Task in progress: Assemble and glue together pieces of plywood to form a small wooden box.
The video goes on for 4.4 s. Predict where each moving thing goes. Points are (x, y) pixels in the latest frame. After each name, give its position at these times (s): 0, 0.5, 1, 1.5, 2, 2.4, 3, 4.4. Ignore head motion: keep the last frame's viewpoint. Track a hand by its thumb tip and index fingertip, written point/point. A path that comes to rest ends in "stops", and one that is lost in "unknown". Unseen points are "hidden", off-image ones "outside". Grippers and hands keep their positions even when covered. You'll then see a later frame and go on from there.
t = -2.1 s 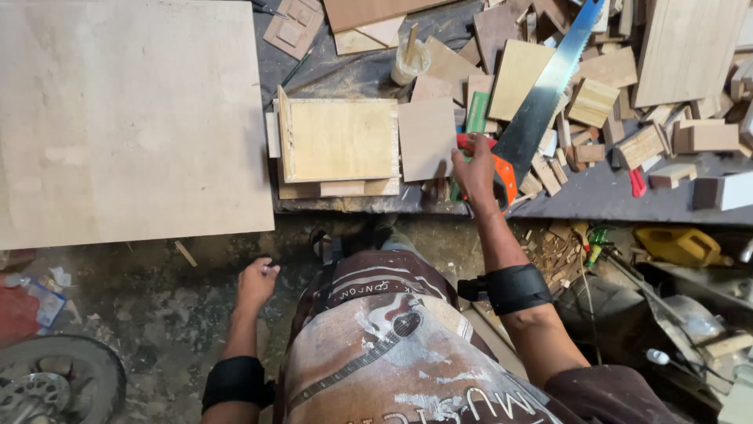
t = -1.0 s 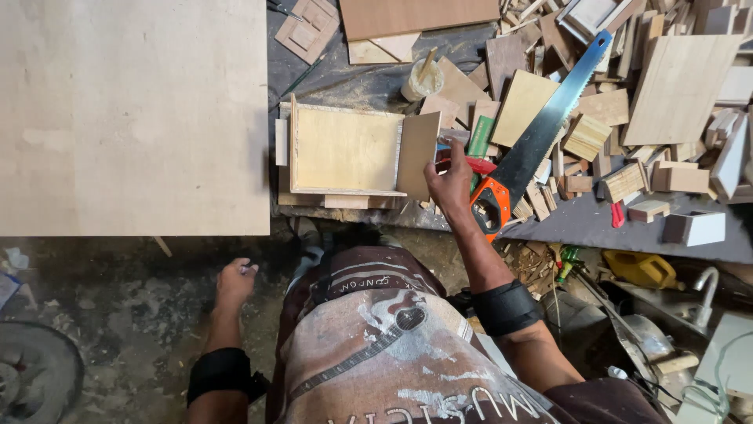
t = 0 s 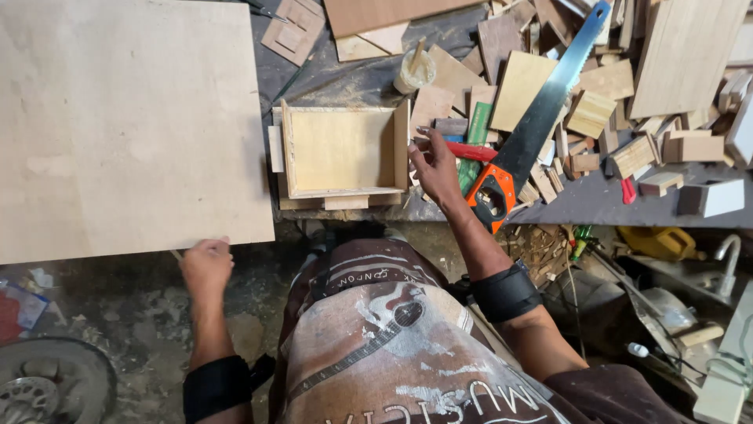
rectangular plywood side panel: (401, 145) (403, 144) (405, 145) (402, 145) (396, 140) (399, 142) (396, 138) (405, 112)
left hand: (226, 238)/(225, 246) (283, 205)/(277, 203) (359, 190)/(352, 179) (373, 163)/(371, 151) (383, 109)/(398, 98) (388, 112)/(397, 106) (387, 105)/(396, 101) (405, 164)/(410, 159)
right hand: (410, 149)/(418, 128) (405, 159)/(416, 133) (405, 159)/(414, 133) (405, 158)/(416, 131) (407, 160)/(423, 131) (414, 161)/(432, 143) (410, 173)/(424, 153) (412, 173)/(423, 160)

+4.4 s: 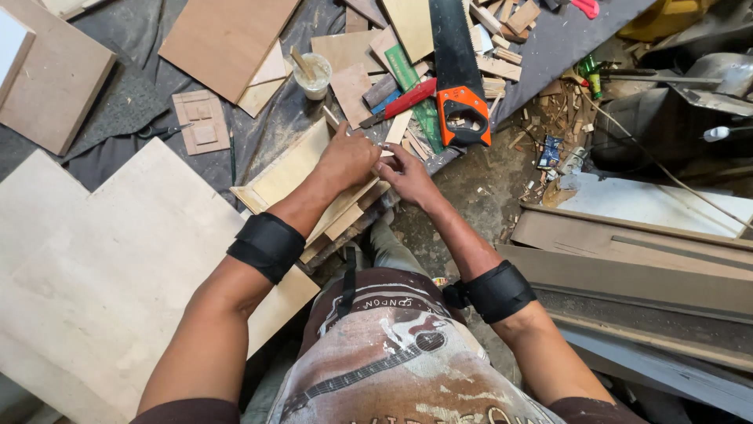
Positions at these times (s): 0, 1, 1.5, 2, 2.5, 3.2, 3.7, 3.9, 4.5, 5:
rectangular plywood side panel: (333, 122) (327, 115) (327, 114) (335, 138) (331, 139) (333, 142) (330, 133) (333, 134) (350, 143) (352, 139)
dark green pencil: (232, 157) (232, 157) (232, 157) (232, 157) (216, 151) (184, 139) (323, 162) (369, 170) (380, 186) (385, 186)
left hand: (367, 163)/(368, 155) (367, 150)/(367, 152) (368, 148)/(367, 148) (199, 141)/(192, 142) (233, 160)/(222, 160) (204, 132)/(198, 133) (365, 177)/(363, 165) (363, 179)/(360, 166) (328, 84)/(332, 75) (290, 73)/(287, 54)
right hand: (377, 166)/(379, 147) (391, 163)/(391, 138) (387, 175)/(380, 147) (387, 175)/(377, 146) (380, 178)/(372, 147) (383, 176)/(372, 147) (383, 184)/(376, 143) (381, 181)/(370, 155) (387, 182)/(382, 160) (392, 179)/(383, 159)

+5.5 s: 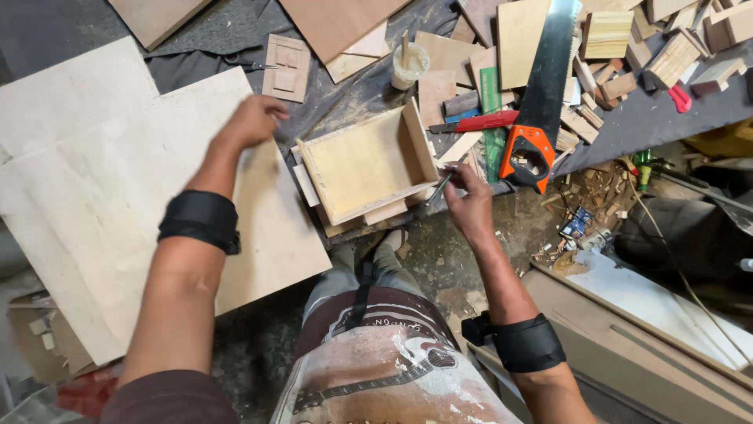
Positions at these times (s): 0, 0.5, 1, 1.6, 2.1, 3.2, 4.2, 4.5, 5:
rectangular plywood side panel: (419, 141) (410, 137) (409, 138) (412, 138) (426, 160) (419, 143) stops
left hand: (269, 119)/(285, 112) (286, 144)/(306, 134) (279, 152)/(305, 136) (308, 89)/(315, 78) (416, 125)/(415, 129) (407, 97)/(416, 100) (285, 147)/(302, 132) (280, 118)/(285, 107) (305, 94)/(278, 66)
right hand: (448, 182)/(447, 165) (438, 177)/(439, 167) (436, 177)/(436, 169) (440, 180)/(437, 170) (435, 184)/(439, 174) stops

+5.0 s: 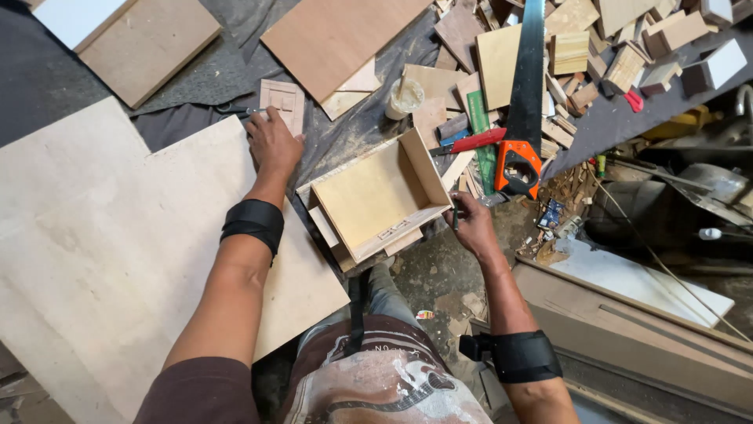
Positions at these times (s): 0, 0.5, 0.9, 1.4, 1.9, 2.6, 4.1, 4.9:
plywood frame with door cutout: (282, 104) (269, 106) (273, 100) (265, 105) (277, 113) (281, 103) stops
triangular plywood piece: (364, 79) (364, 79) (364, 79) (364, 79) (364, 79) (364, 79) (345, 77) (354, 90)
left hand: (303, 138)/(272, 114) (259, 129)/(247, 113) (264, 120)/(259, 114) (249, 117)/(244, 112) (259, 131)/(262, 110) (404, 83)/(406, 79) (329, 75)/(349, 68) (333, 81)/(336, 82)

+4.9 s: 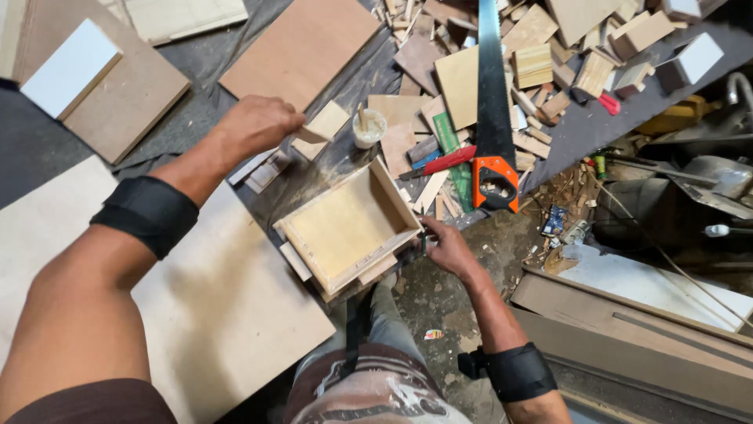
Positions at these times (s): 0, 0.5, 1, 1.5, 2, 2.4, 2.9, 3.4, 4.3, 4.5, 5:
triangular plywood piece: (308, 135) (302, 184) (308, 196) (311, 199) (312, 199) (313, 199) (347, 176) (361, 168) (365, 163) stops
left hand: (289, 126)/(293, 127) (286, 184)/(283, 173) (292, 199)/(293, 191) (293, 209)/(290, 206) (296, 207)/(292, 207) (299, 208)/(294, 205) (331, 183)/(329, 175) (347, 175)/(342, 173) (357, 176)/(373, 164) (357, 175)/(373, 153) (359, 179)/(373, 164)

